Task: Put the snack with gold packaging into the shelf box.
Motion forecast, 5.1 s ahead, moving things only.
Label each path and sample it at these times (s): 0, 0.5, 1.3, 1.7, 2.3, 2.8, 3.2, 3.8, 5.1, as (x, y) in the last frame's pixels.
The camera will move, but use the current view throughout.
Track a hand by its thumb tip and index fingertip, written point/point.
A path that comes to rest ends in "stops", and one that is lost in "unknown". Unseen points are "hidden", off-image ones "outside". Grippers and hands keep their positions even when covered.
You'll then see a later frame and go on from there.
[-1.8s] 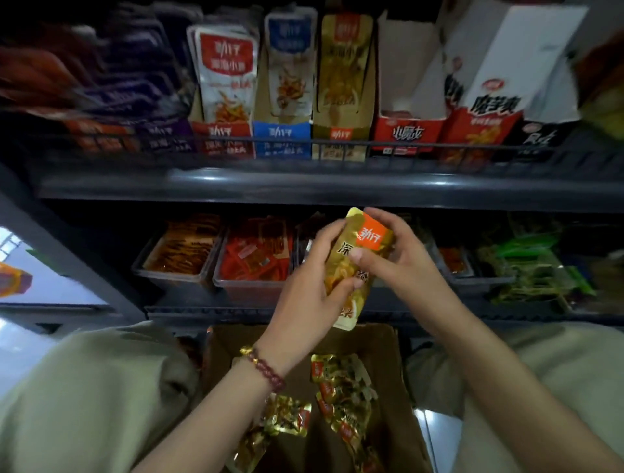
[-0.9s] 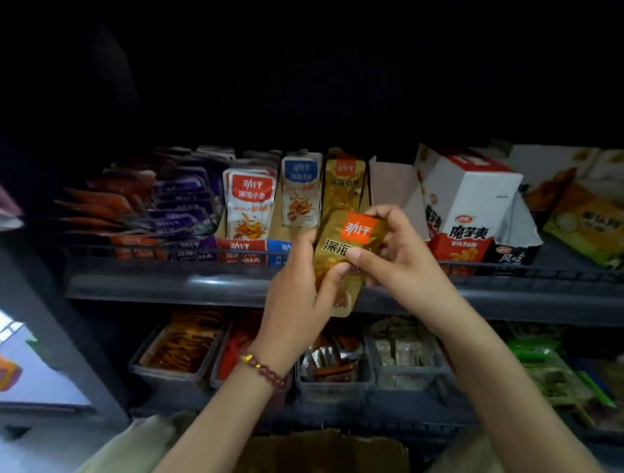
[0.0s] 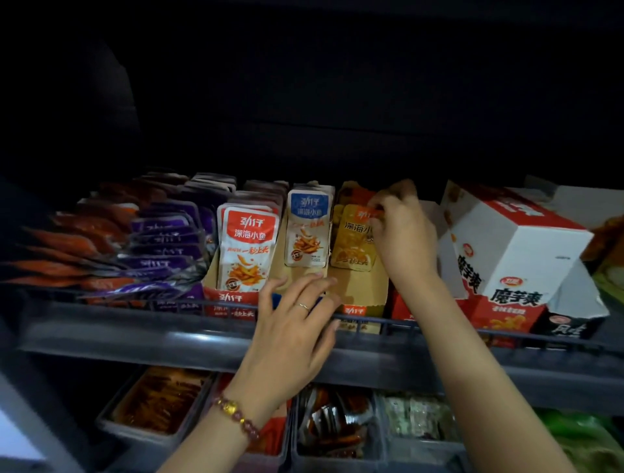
left hand: (334, 316)/(338, 303) (327, 320)/(338, 299) (330, 323)/(340, 300) (303, 365)/(321, 336) outside outside outside outside outside
right hand: (371, 216)/(374, 203) (358, 227)/(358, 210) (367, 238)/(335, 213) (375, 281)/(352, 281) outside outside outside outside outside

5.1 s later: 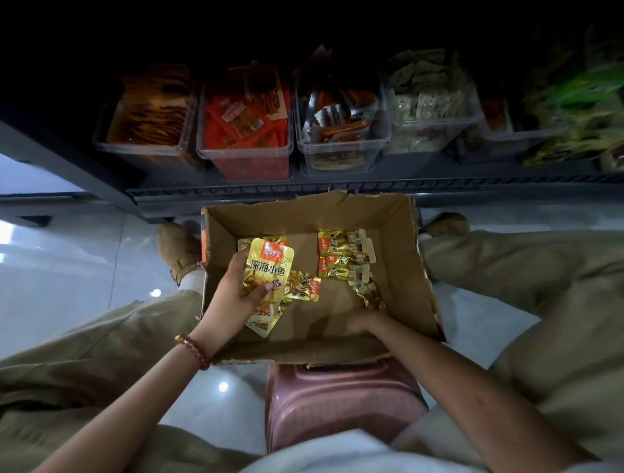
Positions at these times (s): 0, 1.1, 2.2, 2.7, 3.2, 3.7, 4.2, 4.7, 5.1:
bunch of gold snack packets: (266, 273) (347, 200) hidden outside outside outside outside outside outside
left hand: (271, 284)/(259, 252) (367, 208)/(364, 138) outside outside outside outside outside outside outside
right hand: (344, 330)/(351, 328) (346, 185)/(334, 128) unknown

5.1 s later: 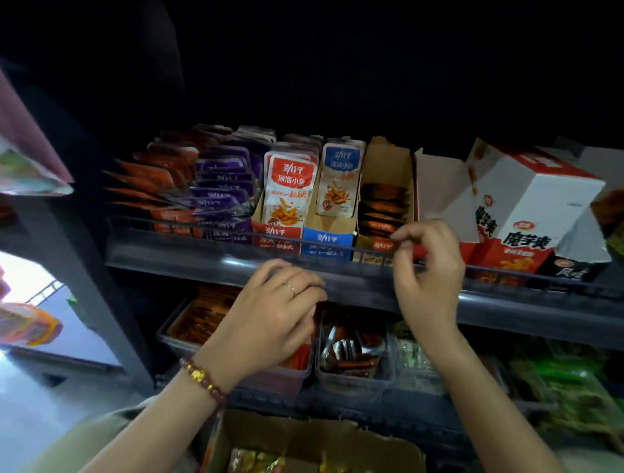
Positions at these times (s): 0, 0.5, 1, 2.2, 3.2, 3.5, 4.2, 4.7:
bunch of gold snack packets: (380, 229) (380, 229) (380, 229) (380, 229) (380, 229) (380, 229) (380, 229) (383, 216)
bunch of gold snack packets: outside outside outside (208, 466) (383, 359) (433, 320) (464, 295) (407, 280)
left hand: (312, 304)/(323, 299) outside outside outside/(206, 438) (382, 379)/(371, 324) (423, 342)/(409, 289) (384, 240)/(381, 239) (390, 193)/(388, 192)
right hand: (405, 241)/(393, 236) outside outside outside (403, 321)/(421, 301) (424, 319)/(411, 303) (436, 299)/(436, 292) (392, 286)/(386, 275)

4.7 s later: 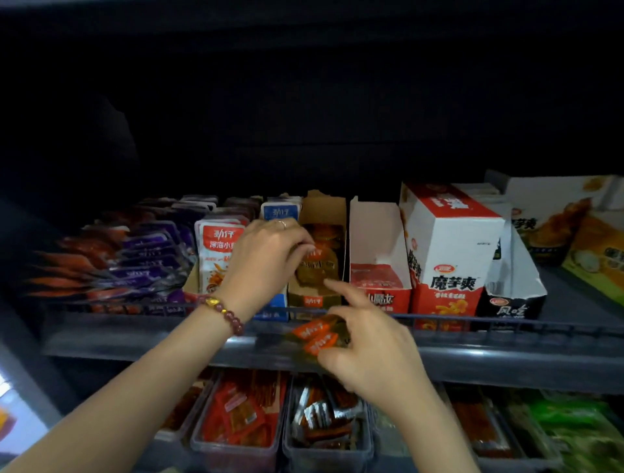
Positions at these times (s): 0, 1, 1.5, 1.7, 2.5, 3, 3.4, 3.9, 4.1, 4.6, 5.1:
bunch of gold snack packets: (318, 266) (324, 241) (325, 239) (327, 272) hidden hidden hidden hidden hidden hidden hidden
bunch of gold snack packets: (322, 339) (316, 358) (363, 263) (337, 214) (312, 250) (312, 247) (315, 247) (314, 249) (305, 266) stops
left hand: (311, 245)/(311, 244) (328, 269)/(333, 229) (311, 266)/(320, 230) (311, 266)/(315, 238) (314, 276)/(308, 257) (315, 277)/(314, 245) (308, 277)/(315, 242) (309, 259)/(309, 244) (290, 265)/(292, 254) outside outside
right hand: (310, 346)/(307, 334) (302, 351)/(313, 352) (339, 277)/(356, 250) (332, 219)/(336, 210) (327, 241)/(324, 211) (325, 244)/(340, 212) (330, 257)/(332, 249) (328, 259)/(324, 257) (329, 270)/(323, 268) outside outside

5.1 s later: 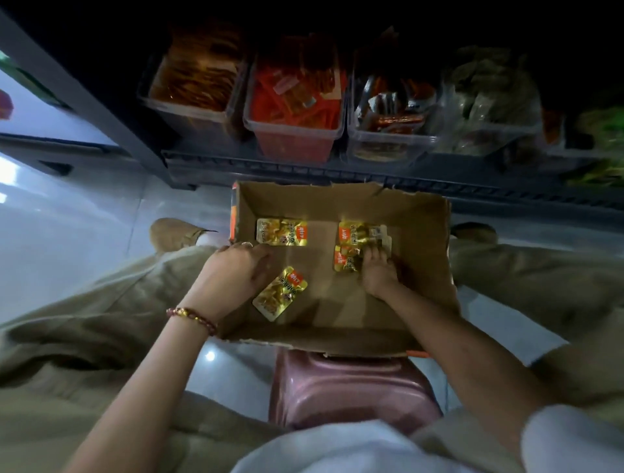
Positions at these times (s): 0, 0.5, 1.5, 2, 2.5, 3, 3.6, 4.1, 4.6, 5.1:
bunch of gold snack packets: (359, 245) (349, 251) (286, 265) (335, 250) (477, 117) hidden outside outside outside hidden
left hand: (269, 256)/(272, 246) (282, 262)/(288, 249) (283, 274)/(283, 253) (329, 263)/(321, 251) (434, 134)/outside outside outside outside outside outside
right hand: (365, 274)/(367, 242) (359, 248)/(359, 235) (362, 269)/(360, 261) (331, 268)/(335, 242) (489, 90)/(457, 100) unknown

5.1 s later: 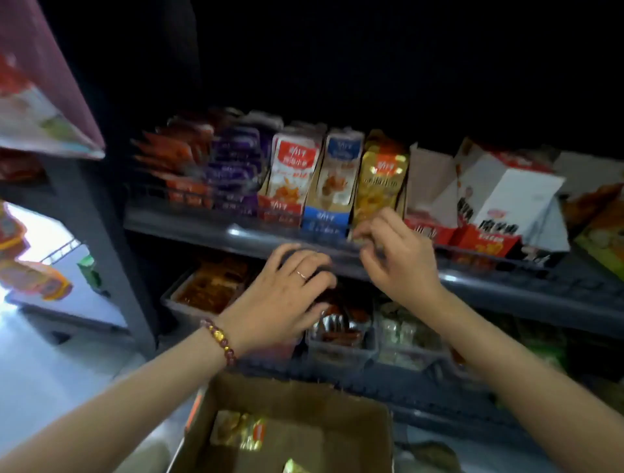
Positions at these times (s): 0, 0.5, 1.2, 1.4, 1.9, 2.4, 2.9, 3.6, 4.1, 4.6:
gold snack packet: outside outside outside outside outside (135, 446) (153, 425) (177, 418) hidden hidden
gold snack packet: outside outside outside outside outside outside outside (184, 437) (148, 431) (159, 436)
gold snack packet: (238, 430) (238, 430) (238, 430) (238, 430) (238, 430) (238, 430) (238, 430) (235, 436) (233, 440) outside
left hand: (327, 304)/(330, 281) outside outside outside outside/(175, 448) outside/(147, 443) (143, 454)/(165, 424) (201, 441)/(196, 432) (157, 438)/(135, 403) (161, 450)/(151, 399)
right hand: (366, 234)/(358, 231) outside/(283, 472) outside outside outside outside outside (221, 430)/(217, 431) outside/(240, 439) outside

